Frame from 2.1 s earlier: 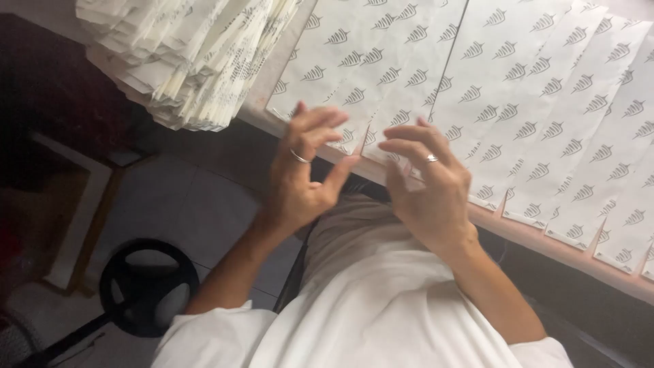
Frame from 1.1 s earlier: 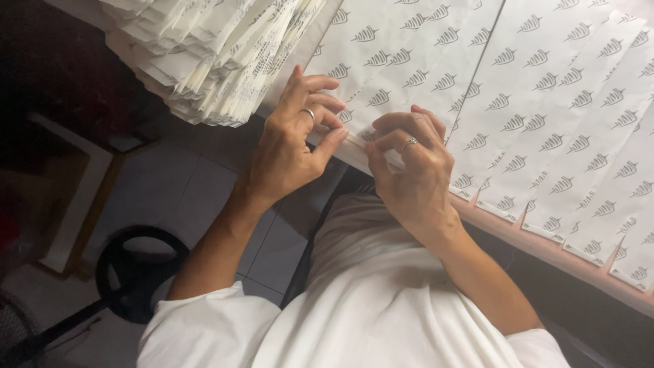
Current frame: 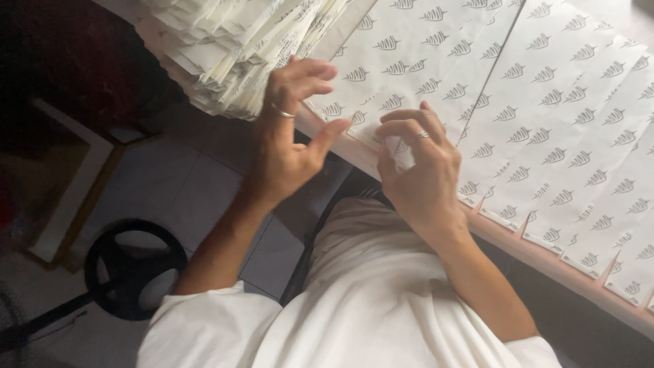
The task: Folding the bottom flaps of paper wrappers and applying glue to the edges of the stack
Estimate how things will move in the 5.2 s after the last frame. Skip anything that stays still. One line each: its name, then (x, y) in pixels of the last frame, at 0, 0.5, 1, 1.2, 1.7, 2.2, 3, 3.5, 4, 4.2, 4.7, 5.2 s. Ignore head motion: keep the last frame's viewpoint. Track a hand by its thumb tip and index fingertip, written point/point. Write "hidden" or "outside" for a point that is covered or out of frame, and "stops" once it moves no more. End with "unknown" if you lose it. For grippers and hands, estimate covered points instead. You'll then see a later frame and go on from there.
left hand: (352, 119)/(329, 91) (315, 115)/(322, 88) (308, 108)/(306, 109) (311, 105)/(309, 104) (314, 97)/(313, 100) (324, 95)/(316, 82) (317, 89)/(303, 58) (307, 91)/(304, 61) (312, 94)/(313, 71) (335, 107)/(325, 86) (422, 215)/(424, 209) (440, 236)/(436, 220)
right hand: (384, 141)/(378, 135) (327, 118)/(337, 118) (341, 117)/(341, 125) (344, 117)/(340, 127) (344, 120)/(348, 132) (338, 112)/(339, 117) (348, 130)/(321, 107) (357, 157)/(345, 133) (381, 165)/(362, 140) (434, 201)/(430, 185) (532, 286)/(547, 285) (519, 282)/(534, 271)

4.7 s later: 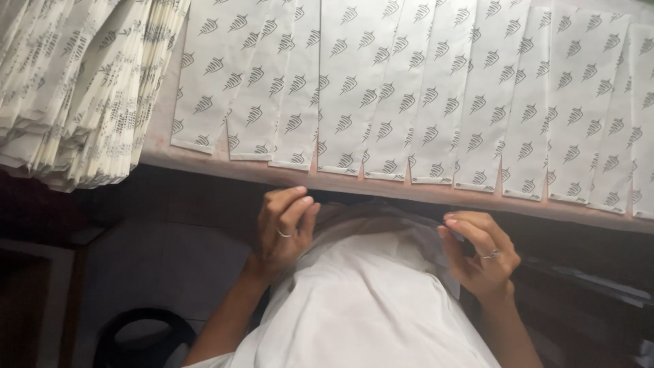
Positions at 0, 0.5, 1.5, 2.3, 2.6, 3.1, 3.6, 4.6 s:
left hand: (318, 203)/(311, 198) (349, 214)/(343, 202) (380, 228)/(373, 229) (378, 224)/(372, 228) (365, 208)/(361, 227) (368, 221)/(366, 221) (358, 209)/(353, 222) (379, 239)/(348, 241)
right hand: (442, 225)/(447, 220) (434, 226)/(440, 211) (431, 222)/(432, 225) (426, 218)/(433, 221) (448, 210)/(446, 220) (464, 221)/(462, 216) (456, 215)/(456, 212) (637, 200)/(637, 196)

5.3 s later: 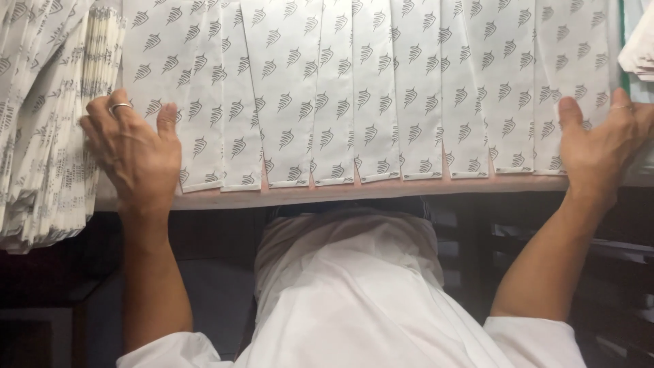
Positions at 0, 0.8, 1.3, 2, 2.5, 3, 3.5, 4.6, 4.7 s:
stack of folded printed paper wrappers: (353, 90) (349, 87) (353, 83) (353, 87) (357, 85) (344, 82) (341, 72) (303, 66) (305, 67)
left hand: (173, 105)/(119, 94) (242, 97)/(178, 76) (280, 92)/(214, 65) (343, 101)/(288, 66) (331, 99)/(293, 68) (341, 110)/(301, 77) (348, 117)/(311, 86) (313, 98)/(289, 74) (312, 100)/(283, 76)
right hand: (565, 101)/(611, 95) (486, 110)/(525, 79) (438, 88)/(489, 42) (379, 107)/(414, 40) (383, 95)/(421, 45) (366, 93)/(407, 40) (343, 90)/(371, 58) (376, 84)/(377, 91) (380, 76)/(386, 81)

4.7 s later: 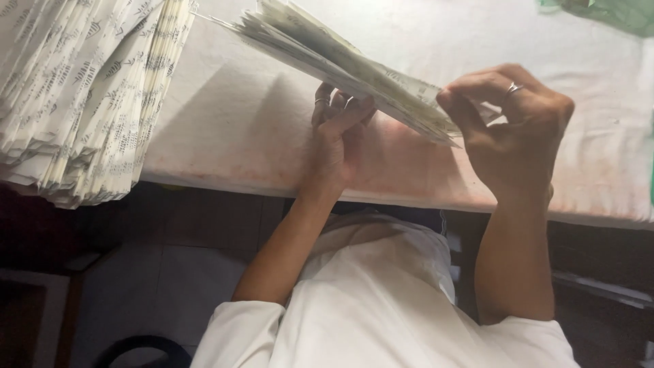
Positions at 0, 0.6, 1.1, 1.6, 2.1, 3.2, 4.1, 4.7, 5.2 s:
stack of folded printed paper wrappers: (349, 74) (370, 76) (412, 115) (412, 126) (399, 130) (399, 128) (396, 128) (400, 136) (397, 142)
left hand: (369, 102)/(341, 77) (409, 116)/(374, 81) (334, 117)/(304, 79) (361, 122)/(338, 73) (359, 124)/(333, 73) (362, 125)/(332, 70) (350, 122)/(329, 81) (354, 135)/(334, 77) (356, 136)/(338, 86)
right hand: (442, 88)/(448, 93) (423, 125)/(474, 96) (505, 123)/(517, 130) (581, 138)/(550, 87) (505, 139)/(513, 141) (509, 128)/(513, 131) (490, 149)/(497, 133) (479, 175)/(541, 122) (478, 163)/(484, 163)

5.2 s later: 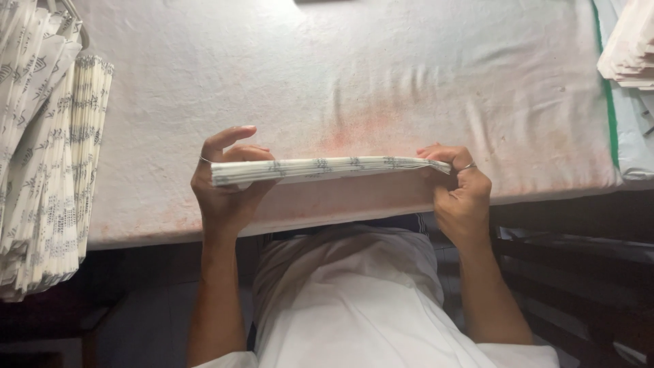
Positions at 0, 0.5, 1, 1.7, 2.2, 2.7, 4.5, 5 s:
stack of folded printed paper wrappers: (329, 167) (352, 203) (317, 305) (373, 275) (276, 307) (306, 307) hidden hidden
left hand: (285, 170)/(249, 128) (273, 205)/(202, 141) (469, 316)/(438, 324) (344, 249)/(355, 261) (314, 294)/(311, 274) (329, 315)/(344, 283) unknown
right hand: (421, 167)/(425, 167) (471, 213)/(508, 185) (440, 313)/(446, 313) (465, 254)/(476, 228) (420, 240)/(416, 227) (372, 291)/(357, 272) (404, 135)/(405, 136) (399, 147)/(401, 148)

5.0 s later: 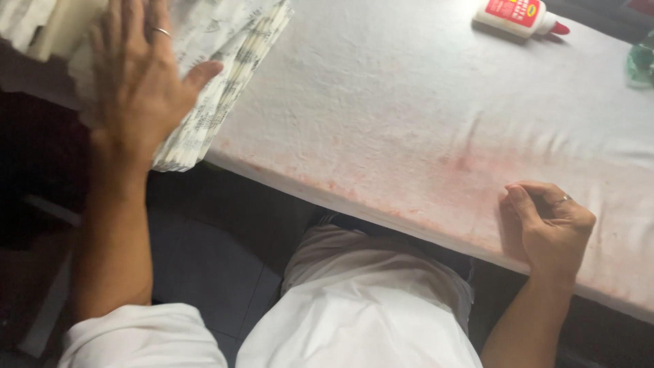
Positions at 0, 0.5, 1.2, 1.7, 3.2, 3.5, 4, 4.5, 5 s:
bunch of unfolded printed paper wrappers: hidden hidden (370, 85) (380, 110) (389, 110) (389, 110) (389, 110) (389, 110) (391, 119)
single printed paper wrapper: hidden hidden hidden (543, 163) (549, 162) (547, 161) outside outside outside
left hand: (224, 63)/outside (176, 27)/(124, 5) (358, 151)/(364, 118) (444, 196)/(476, 186) (457, 225)/(470, 210) (461, 230)/(475, 213) (421, 182)/(407, 145) (426, 184)/(415, 150) (432, 225)/(428, 185)
right hand: (513, 186)/(514, 188) (514, 189)/(514, 186) (512, 186)/(512, 187) (504, 205)/(512, 194) (483, 221)/(503, 217) (493, 223)/(518, 215) outside outside (492, 218)/(497, 211)

